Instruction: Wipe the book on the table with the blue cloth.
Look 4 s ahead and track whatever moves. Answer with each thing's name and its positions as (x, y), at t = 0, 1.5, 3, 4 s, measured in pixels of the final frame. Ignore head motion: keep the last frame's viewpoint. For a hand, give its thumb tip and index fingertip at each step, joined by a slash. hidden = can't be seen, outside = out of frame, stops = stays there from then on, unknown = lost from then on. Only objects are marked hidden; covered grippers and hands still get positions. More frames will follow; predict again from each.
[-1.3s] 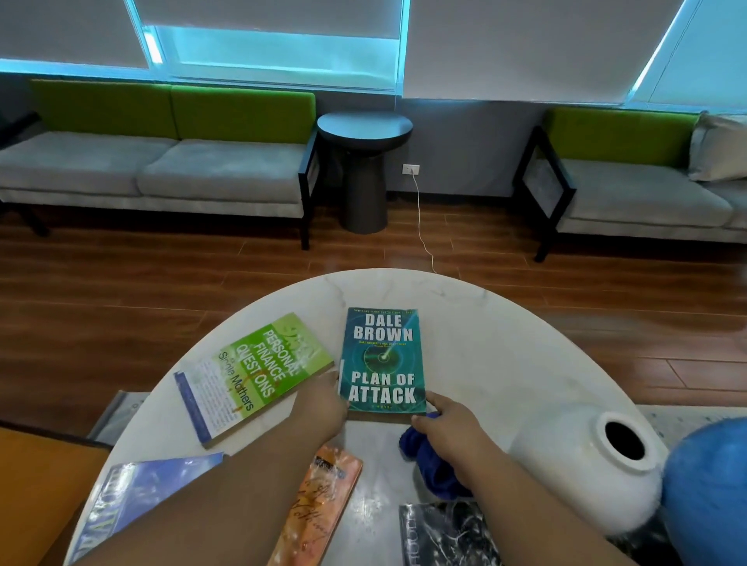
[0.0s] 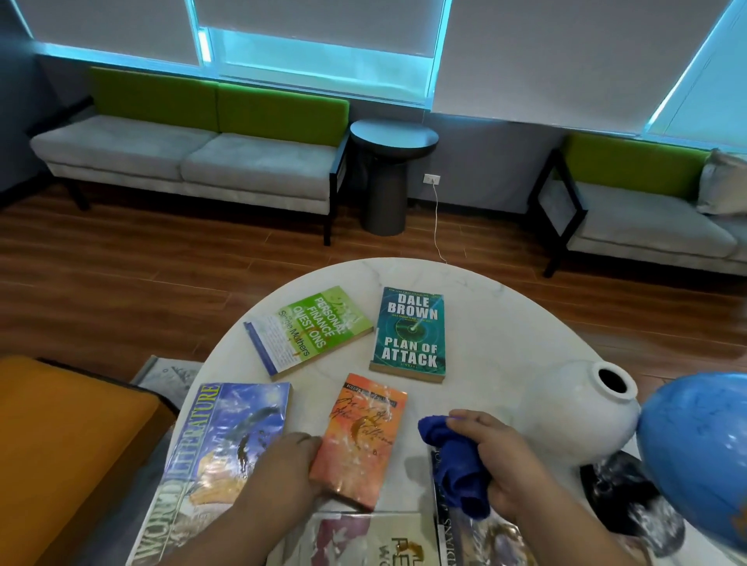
blue cloth: (459, 464) (382, 435) (364, 468) (355, 459)
left hand: (335, 484)/(331, 443) (340, 477)/(330, 425) (340, 476)/(331, 427) (318, 472)/(331, 427)
right hand: (447, 426)/(447, 422) (384, 426)/(380, 417) (364, 468)/(353, 453) (354, 453)/(344, 451)

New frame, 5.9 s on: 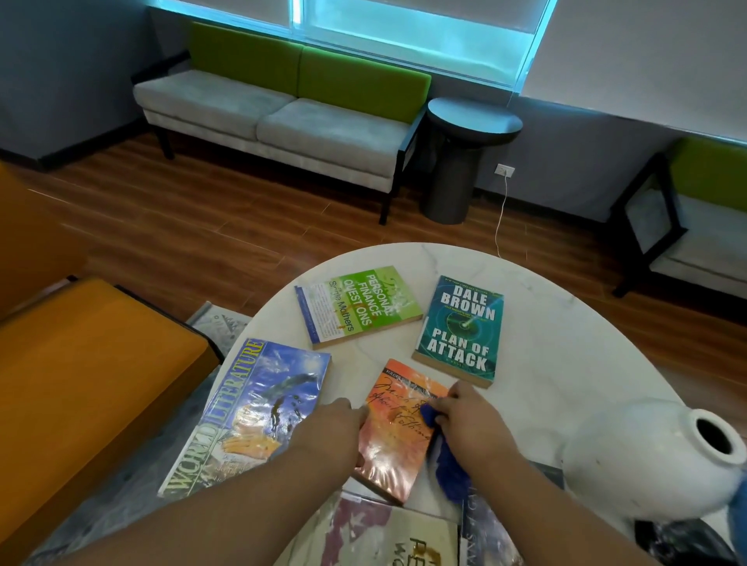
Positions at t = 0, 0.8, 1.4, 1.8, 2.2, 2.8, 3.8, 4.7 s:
blue cloth: (447, 461) (439, 431) (434, 443) (437, 436) (432, 456) (433, 447) (434, 442) (428, 480)
left hand: (362, 456)/(364, 415) (360, 452)/(365, 411) (362, 451)/(368, 407) (361, 451)/(367, 404) (360, 449)/(366, 405) (363, 449)/(370, 401) (362, 447)/(371, 396) (355, 450)/(370, 395)
right hand: (434, 405)/(425, 398) (431, 384)/(430, 371) (421, 378)/(421, 377) (429, 381)/(419, 372) (414, 392)/(414, 390) (412, 386)/(408, 380) (408, 386)/(410, 380) (414, 413)/(400, 413)

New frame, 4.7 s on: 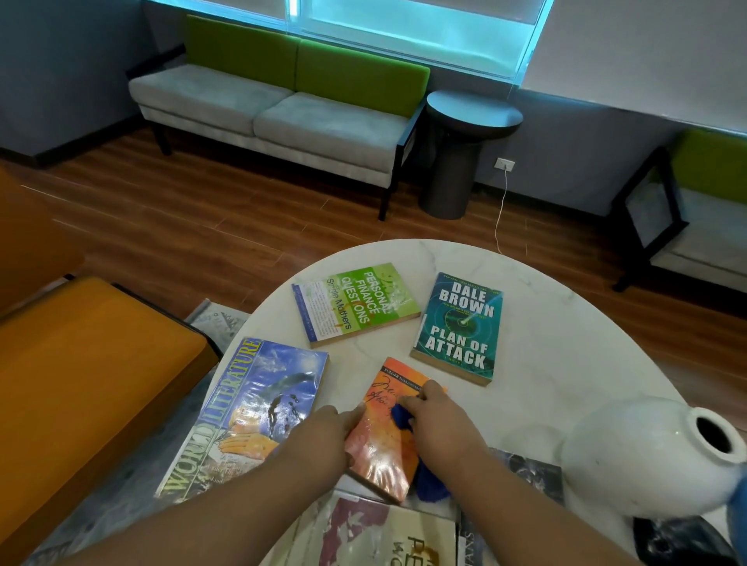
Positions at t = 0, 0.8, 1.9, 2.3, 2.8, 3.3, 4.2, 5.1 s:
blue cloth: (425, 478) (412, 476) (407, 386) (375, 440) (373, 449) (395, 390) (403, 411) (422, 457)
left hand: (352, 449)/(367, 393) (353, 457)/(350, 412) (351, 454)/(334, 443) (350, 457)/(334, 443) (335, 454)/(333, 450) (323, 450)/(331, 442) (326, 444)/(330, 437) (333, 444)/(336, 435)
right hand: (411, 412)/(397, 412) (378, 428)/(389, 425) (422, 382)/(409, 360) (372, 462)/(362, 433) (375, 459)/(357, 430) (401, 398)/(380, 368) (405, 431)/(390, 396) (417, 474)/(398, 445)

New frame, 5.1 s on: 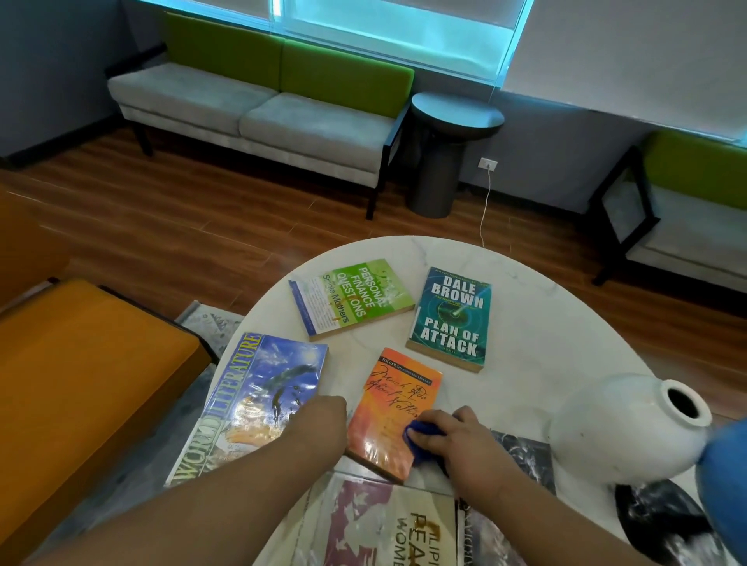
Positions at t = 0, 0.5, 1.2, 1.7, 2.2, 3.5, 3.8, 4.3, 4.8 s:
blue cloth: (421, 439) (431, 400) (480, 411) (482, 438) (475, 393) (430, 422) (433, 422) stops
orange paperback book: (392, 413) (396, 414) (403, 409) (440, 343) (452, 313) stops
left hand: (336, 431)/(339, 422) (368, 449)/(345, 413) (359, 417)/(357, 405) (407, 348)/(406, 350) (406, 333)/(416, 330) (298, 296)/(288, 282) (299, 301)/(287, 279) stops
right hand: (417, 454)/(398, 429) (442, 415)/(425, 377) (471, 346)/(469, 371) (468, 397)/(455, 369) (466, 355)/(459, 338) (421, 389)/(417, 382) (422, 388)/(420, 383) (427, 387)/(425, 383) (429, 385)/(428, 380)

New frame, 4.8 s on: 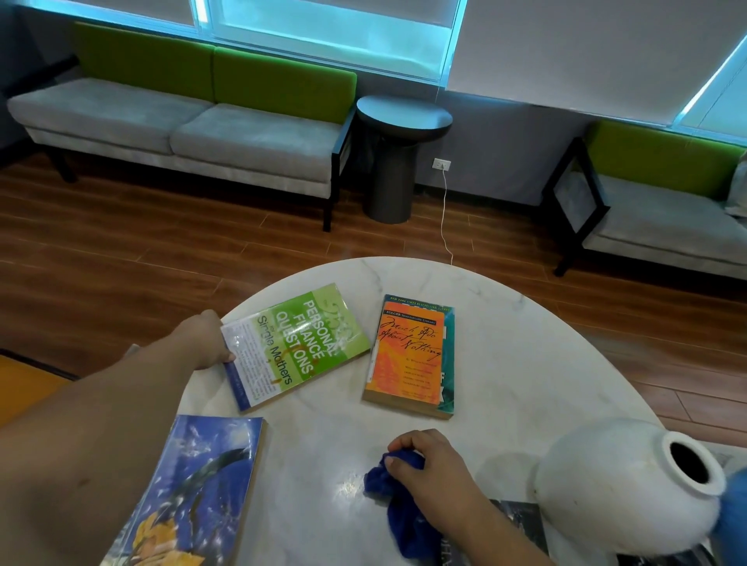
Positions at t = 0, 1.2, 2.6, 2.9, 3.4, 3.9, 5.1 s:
blue cloth: (403, 502) (459, 514) (408, 511) (405, 509) (397, 480) (389, 475) (381, 467)
green Personal Finance Questions book: (295, 344) (331, 519) (323, 524) stops
left hand: (231, 358)/(214, 332) (229, 503)/(238, 479) outside/(239, 536) outside/(239, 540) outside/(240, 548) outside/(242, 529) outside/(240, 550)
right hand: (389, 455)/(387, 449) (454, 447)/(450, 446) (420, 521)/(404, 496) (418, 519)/(402, 496) (411, 502)/(393, 463) (387, 483)/(391, 462) (373, 481)/(385, 465)

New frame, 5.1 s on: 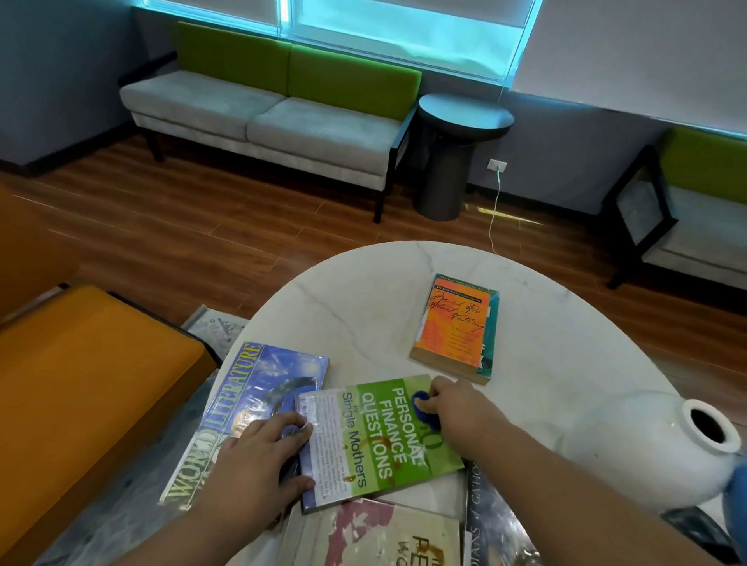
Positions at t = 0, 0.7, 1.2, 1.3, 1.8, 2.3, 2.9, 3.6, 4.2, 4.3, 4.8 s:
blue cloth: (424, 410) (437, 457) (435, 469) (436, 470) (425, 449) (412, 459) (414, 436) (405, 434) (384, 411) (377, 401) (386, 409)
left hand: (313, 488)/(310, 447) (315, 479)/(318, 418) (317, 481)/(315, 423) (318, 483)/(317, 424) (316, 478)/(317, 417) (314, 485)/(312, 436) (316, 479)/(318, 417) (313, 490)/(311, 452) (315, 490)/(311, 454) (314, 490)/(310, 452) (314, 491)/(308, 458)
right hand: (417, 418)/(427, 409) (445, 464)/(442, 448) (439, 466)/(434, 452) (446, 478)/(444, 459) (436, 457)/(429, 433) (432, 466)/(415, 442) (433, 455)/(407, 420) (412, 444)/(402, 414) (378, 410)/(390, 401) (383, 406)/(380, 393) (384, 408)/(394, 395)

